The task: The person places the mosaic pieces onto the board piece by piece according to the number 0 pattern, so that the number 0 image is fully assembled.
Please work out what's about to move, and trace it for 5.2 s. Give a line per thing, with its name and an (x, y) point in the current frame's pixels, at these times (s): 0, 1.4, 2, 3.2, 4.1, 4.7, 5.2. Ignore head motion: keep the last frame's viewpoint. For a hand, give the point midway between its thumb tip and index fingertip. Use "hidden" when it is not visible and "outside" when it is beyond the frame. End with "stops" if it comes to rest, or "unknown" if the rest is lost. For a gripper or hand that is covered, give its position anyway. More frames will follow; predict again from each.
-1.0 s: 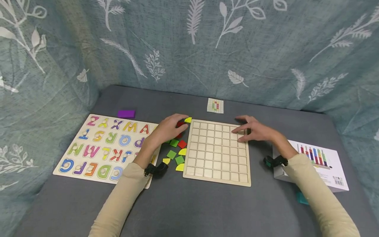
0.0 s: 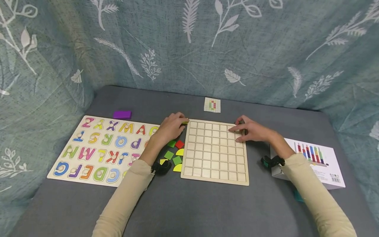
yellow quarter-circle tile: (185, 122) (191, 129) (201, 133) (209, 133) stops
left hand: (181, 124) (188, 132) (197, 135) (191, 137) (161, 157) (159, 165) (159, 165)

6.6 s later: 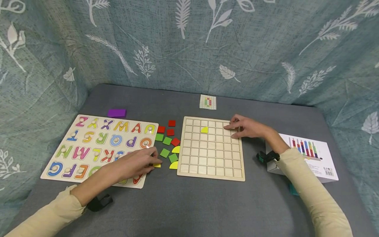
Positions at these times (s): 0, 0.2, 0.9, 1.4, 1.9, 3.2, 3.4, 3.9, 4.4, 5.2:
yellow quarter-circle tile: (157, 165) (157, 165) (157, 164) (157, 164) (161, 163) (187, 145) (207, 139) (221, 131) stops
left hand: (152, 165) (152, 166) (152, 165) (152, 164) (156, 164) (182, 147) (199, 141) (212, 133) (210, 134) (161, 142)

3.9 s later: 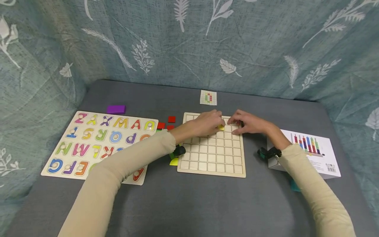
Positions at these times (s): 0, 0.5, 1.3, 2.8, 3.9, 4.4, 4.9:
left hand: (213, 129) (211, 130) (161, 139) (169, 122) stops

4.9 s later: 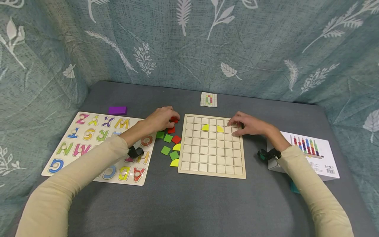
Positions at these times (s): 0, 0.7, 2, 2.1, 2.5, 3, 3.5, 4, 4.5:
red square tile: (174, 120) (179, 119) (213, 129) stops
left hand: (171, 122) (176, 121) (203, 131) (201, 132) (175, 136) (164, 144) (161, 141) (158, 128) (161, 123)

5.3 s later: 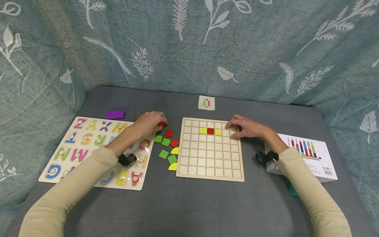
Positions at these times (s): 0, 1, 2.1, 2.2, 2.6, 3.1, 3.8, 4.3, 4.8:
red square tile: (163, 124) (165, 123) (219, 140) stops
left hand: (159, 127) (162, 127) (209, 141) (210, 140) (210, 140) (209, 141) (174, 159) (163, 150) (164, 141)

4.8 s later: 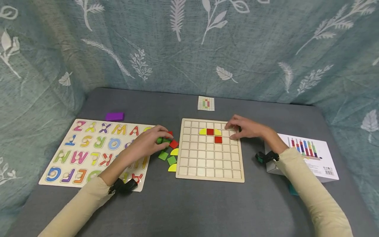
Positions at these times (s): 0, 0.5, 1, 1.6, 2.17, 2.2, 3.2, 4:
red square tile: (171, 134) (169, 135) (169, 135) (170, 133) (175, 132) (177, 133) (218, 148) (219, 148)
left hand: (163, 142) (164, 138) (166, 137) (166, 137) (172, 137) (174, 137) (213, 150) (213, 149)

